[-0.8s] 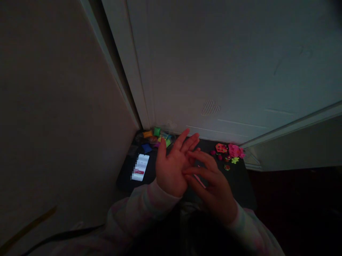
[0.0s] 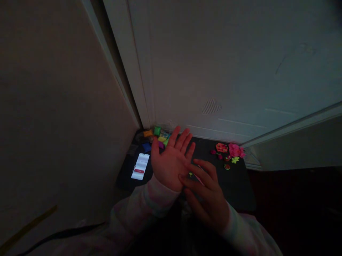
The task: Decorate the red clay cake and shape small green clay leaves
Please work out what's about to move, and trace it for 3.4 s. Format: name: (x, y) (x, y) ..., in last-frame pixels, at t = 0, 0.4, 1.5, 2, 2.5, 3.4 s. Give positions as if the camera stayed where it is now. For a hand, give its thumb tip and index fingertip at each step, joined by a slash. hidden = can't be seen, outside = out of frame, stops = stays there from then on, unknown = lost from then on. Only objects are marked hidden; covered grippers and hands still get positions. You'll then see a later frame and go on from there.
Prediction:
left hand: (157, 136)/(179, 127) (156, 137)/(177, 128) (154, 162)/(140, 153) (141, 169)/(137, 167) (146, 170)/(138, 165) (172, 164)/(155, 136)
right hand: (188, 191)/(179, 181) (185, 185)/(179, 174) (193, 170)/(192, 170) (199, 173)/(198, 171) (201, 172)/(200, 171) (197, 173)/(196, 172)

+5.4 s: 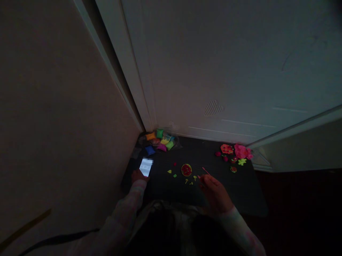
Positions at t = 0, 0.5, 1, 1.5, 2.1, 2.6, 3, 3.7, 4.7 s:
yellow clay flower with round cap: (195, 178) (195, 178) (195, 178) (195, 178) (195, 178) (195, 178) (195, 178) (197, 177) (211, 178)
left hand: (148, 174)/(141, 169) (164, 152)/(190, 148) (158, 150)/(188, 142) (155, 152)/(190, 138) (149, 147)/(181, 134) (191, 152)/(194, 152) (198, 179)/(194, 175) (199, 177)/(196, 173) (204, 181)/(212, 175)
right hand: (205, 178)/(202, 179) (182, 185)/(182, 183) (186, 180)/(185, 180) (187, 178)/(181, 172) (189, 179)/(196, 163) (217, 171)/(215, 171) (233, 195)/(233, 196) (240, 195)/(239, 197) (219, 183)/(218, 181)

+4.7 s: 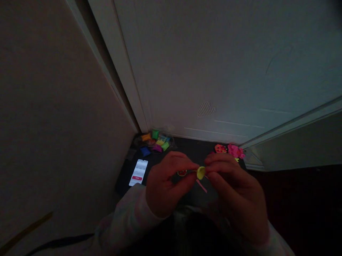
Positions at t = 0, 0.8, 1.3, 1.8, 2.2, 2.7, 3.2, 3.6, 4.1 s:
yellow clay flower with round cap: (201, 173) (195, 175) (196, 178) (196, 178) (197, 178) (197, 177) (197, 179) (198, 182) (196, 182)
left hand: (195, 176)/(202, 169) (191, 179)/(197, 173) (193, 184)/(194, 174) (191, 182)/(196, 174) (191, 182)/(196, 174) (192, 182)/(196, 174) (192, 184)/(196, 176) (193, 186)/(197, 180) (195, 185)/(195, 179)
right hand: (209, 176)/(206, 174) (198, 179)/(197, 176) (210, 197)/(206, 189) (204, 184)/(200, 180) (204, 183)/(201, 178) (203, 182)/(200, 177) (211, 192)/(206, 184) (206, 196)/(198, 187) (208, 199)/(199, 189)

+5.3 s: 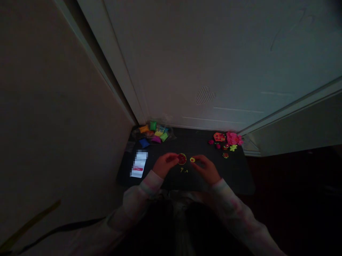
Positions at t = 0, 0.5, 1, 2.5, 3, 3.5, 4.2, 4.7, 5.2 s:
left hand: (179, 161)/(179, 157) (161, 166)/(160, 163) (166, 162)/(165, 159) unknown

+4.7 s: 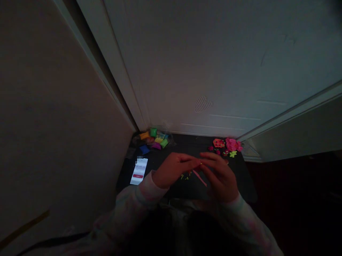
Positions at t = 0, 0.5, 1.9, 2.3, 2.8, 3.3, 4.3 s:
yellow clay flower with round cap: (190, 174) (190, 174) (190, 174) (190, 174) (191, 170) (188, 172) (180, 160)
left hand: (200, 163)/(203, 168) (176, 156)/(175, 153) (168, 168)/(168, 166) (168, 168)/(168, 163) (178, 168)/(179, 166) (188, 173)/(190, 174) (177, 163)/(177, 162)
right hand: (202, 167)/(197, 162) (204, 165)/(199, 159) (225, 211)/(224, 204) (205, 183)/(202, 180) (193, 172)/(190, 171) (191, 174)/(189, 170) (180, 160)/(180, 161)

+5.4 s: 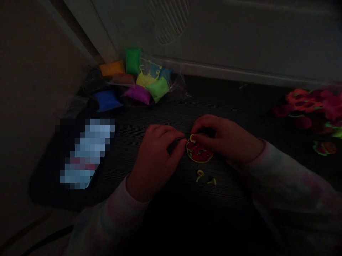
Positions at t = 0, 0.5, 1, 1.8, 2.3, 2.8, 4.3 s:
small yellow clay flower with stem: (212, 181) (212, 181) (212, 181) (218, 173) (224, 155) (218, 147) (211, 142)
left hand: (185, 141)/(184, 136) (183, 140)/(184, 137) (182, 139)/(183, 135) (159, 151)/(160, 140) (99, 152)/(94, 140) (159, 149)/(156, 132) (197, 163)/(197, 159)
right hand: (194, 137)/(192, 135) (193, 137)/(192, 135) (270, 138)/(253, 134) (223, 176)/(218, 175) (228, 162)/(226, 157) (220, 147)/(218, 142) (212, 143)/(210, 142)

